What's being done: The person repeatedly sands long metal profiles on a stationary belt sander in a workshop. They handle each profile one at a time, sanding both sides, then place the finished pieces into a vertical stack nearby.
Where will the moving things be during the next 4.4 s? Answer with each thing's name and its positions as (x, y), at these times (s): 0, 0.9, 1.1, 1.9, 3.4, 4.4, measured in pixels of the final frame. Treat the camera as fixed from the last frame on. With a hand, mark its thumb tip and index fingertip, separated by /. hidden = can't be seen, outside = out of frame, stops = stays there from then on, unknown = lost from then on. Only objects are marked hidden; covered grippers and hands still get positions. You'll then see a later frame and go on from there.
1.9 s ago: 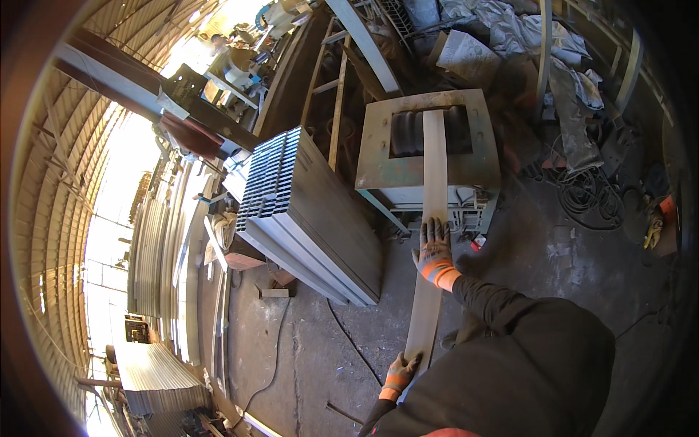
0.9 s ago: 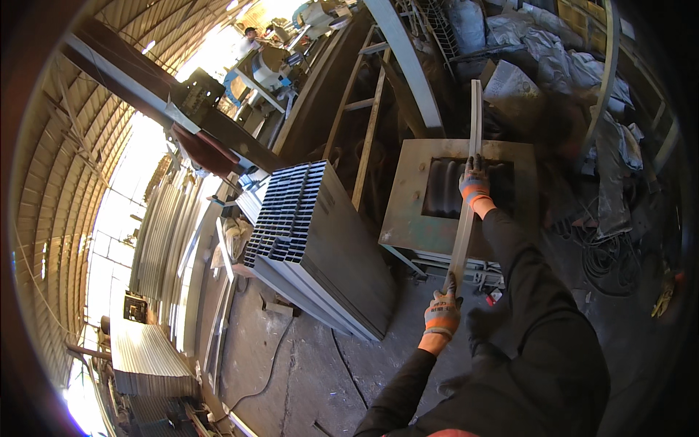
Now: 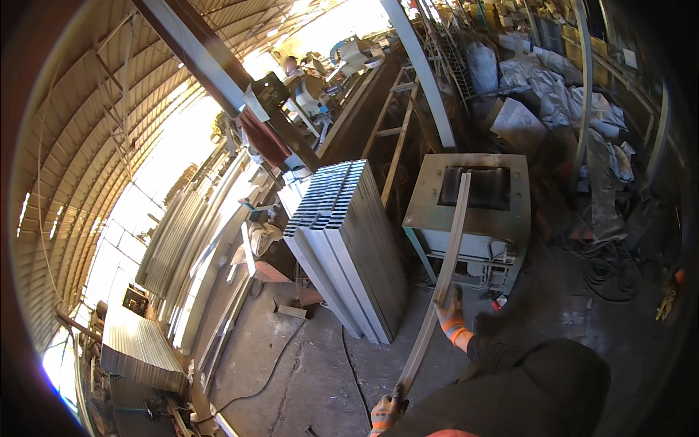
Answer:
pair of long rectangular aluminium profiles: (443, 282) (422, 321) (420, 322) (422, 320) (483, 221) (467, 274)
left hand: (408, 403)/(400, 384) (381, 409)/(385, 407) (377, 411)/(386, 410) (389, 421)/(395, 422) (465, 299)/(463, 295) (430, 364)/(428, 372)
right hand: (432, 303)/(452, 286) (431, 340)/(426, 342) (429, 339)/(421, 342) (421, 338)/(419, 339) (469, 203)/(476, 188) (451, 270)/(457, 257)

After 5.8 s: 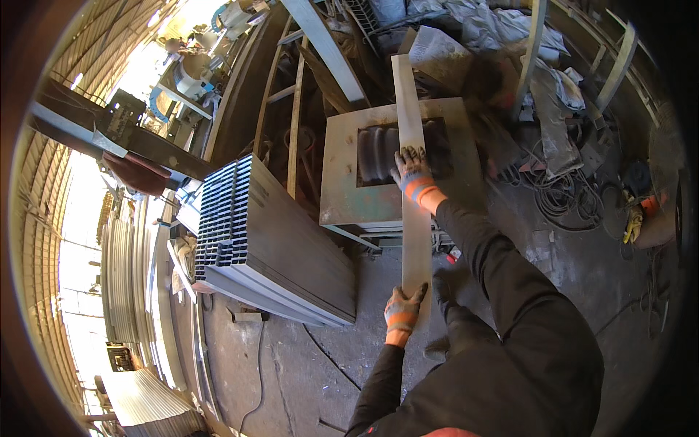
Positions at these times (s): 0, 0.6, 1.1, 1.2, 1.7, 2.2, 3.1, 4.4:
pair of long rectangular aluminium profiles: (415, 197) (414, 220) (411, 302) (413, 309) (404, 290) (417, 226) (419, 281) outside
left hand: (423, 287)/(405, 293) (418, 324)/(403, 328) (409, 402)/(394, 400) (409, 408)/(395, 407) (409, 404)/(390, 400) (417, 327)/(411, 327) (406, 373)/(404, 372) outside
right hand: (394, 171)/(400, 153) (395, 208)/(399, 186) (390, 309)/(398, 283) (391, 322)/(398, 296) (393, 281)/(410, 248) (422, 205)/(426, 188) (401, 258)/(411, 234) outside

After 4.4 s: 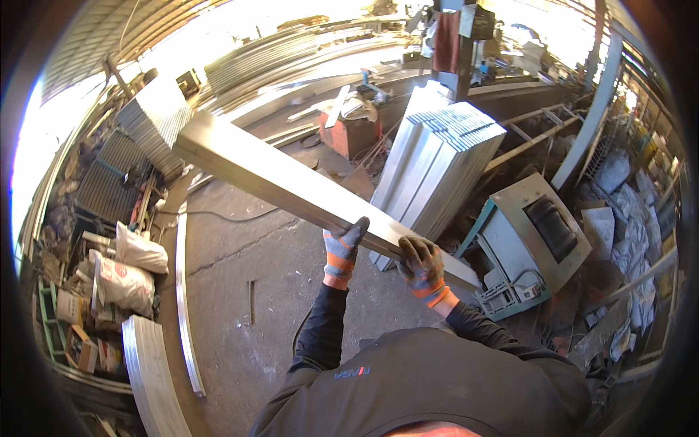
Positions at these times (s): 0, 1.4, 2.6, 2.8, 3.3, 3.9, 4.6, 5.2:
pair of long rectangular aluminium profiles: (355, 219) (416, 185) (410, 178) (413, 174) (419, 179) (421, 175) (413, 160) (413, 165)
left hand: (364, 221)/(350, 207) (352, 267)/(332, 263) (320, 247)/(316, 251) (324, 229)/(320, 233) (355, 192)/(350, 194) (406, 140)/(408, 135) (412, 139)/(409, 138) (408, 149)/(411, 144)
right hand: (401, 262)/(403, 241) (407, 183)/(415, 186) (403, 175)/(415, 176) (406, 174)/(423, 179) (409, 164)/(414, 171) (410, 159)/(419, 169) (419, 161)/(426, 172) (416, 170)/(423, 178)

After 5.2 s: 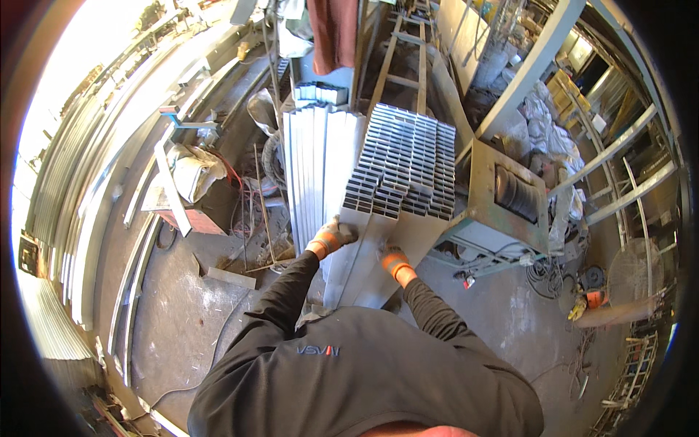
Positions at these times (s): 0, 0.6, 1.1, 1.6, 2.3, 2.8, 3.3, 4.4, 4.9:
pair of long rectangular aluminium profiles: hidden (340, 175) (341, 163) (339, 176) (289, 220) (272, 239) (424, 247) (493, 301) (506, 258)
left hand: (355, 239)/(346, 222) (325, 167)/(320, 155) (349, 123)/(351, 115) (354, 136)/(354, 120) (278, 209)/(255, 196) (227, 252)/(185, 224) (486, 242)/(458, 185) (421, 417)/(411, 412) (465, 353)/(460, 345)
right hand: (374, 250)/(383, 247) (403, 329)/(407, 333) (404, 334)/(405, 338) (404, 358)/(404, 361) (407, 344)/(408, 345) (352, 288)/(350, 270) (364, 326)/(349, 313) (516, 274)/(504, 271) (506, 250)/(516, 234)

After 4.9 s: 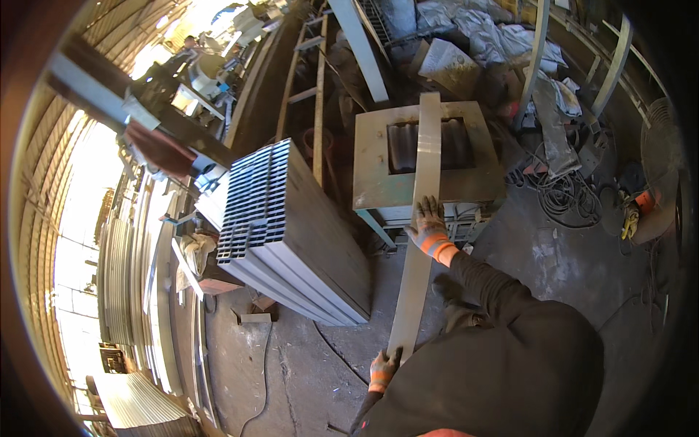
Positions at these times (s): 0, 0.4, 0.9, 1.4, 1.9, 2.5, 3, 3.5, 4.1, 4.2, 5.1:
pair of long rectangular aluminium profiles: (422, 235) (433, 157) (434, 158) (443, 241) (445, 295) (439, 227) (442, 152) (446, 189) (450, 287) (450, 293) (440, 154)
left hand: (396, 355)/(392, 347) (431, 234)/(422, 238) (430, 252)/(435, 232) (433, 349)/(432, 339) (433, 395)/(422, 398) (423, 338)/(437, 342) (437, 220)/(456, 234) (437, 284)/(456, 293) (426, 389)/(439, 397) (425, 395)/(439, 402) (450, 222)/(441, 236)
right hand: (408, 228)/(419, 201) (422, 125)/(425, 113) (418, 130)/(421, 117) (428, 226)/(429, 209) (428, 298)/(432, 281) (430, 216)/(438, 190) (427, 119)/(427, 109) (431, 164)/(431, 147) (438, 292)/(439, 270) (438, 301)/(439, 278) (418, 124)/(419, 115)

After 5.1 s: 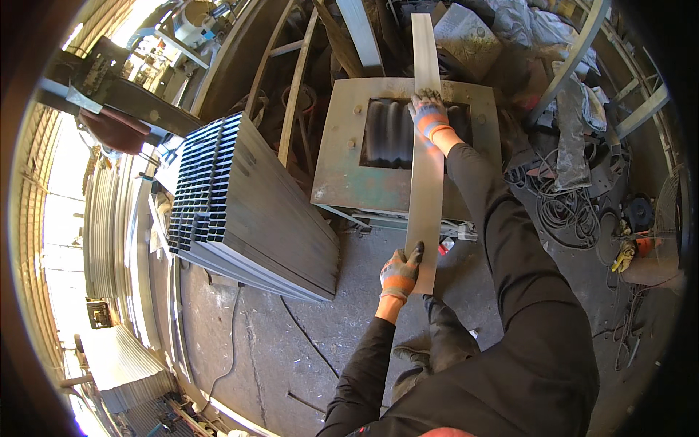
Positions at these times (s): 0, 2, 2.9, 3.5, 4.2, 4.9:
pair of long rectangular aluminium profiles: (428, 153) (418, 158) (405, 235) (391, 309) (430, 213) (438, 231)
left hand: (421, 249)/(409, 258) (414, 287)/(393, 279) (388, 365)/(371, 360) (375, 412)/(359, 406) (398, 326)/(407, 332) (414, 332)/(424, 335)
right hand: (407, 105)/(413, 93) (407, 115)/(414, 94) (396, 212)/(398, 196) (378, 319)/(382, 301) (426, 182)/(441, 149) (433, 190)/(442, 152)

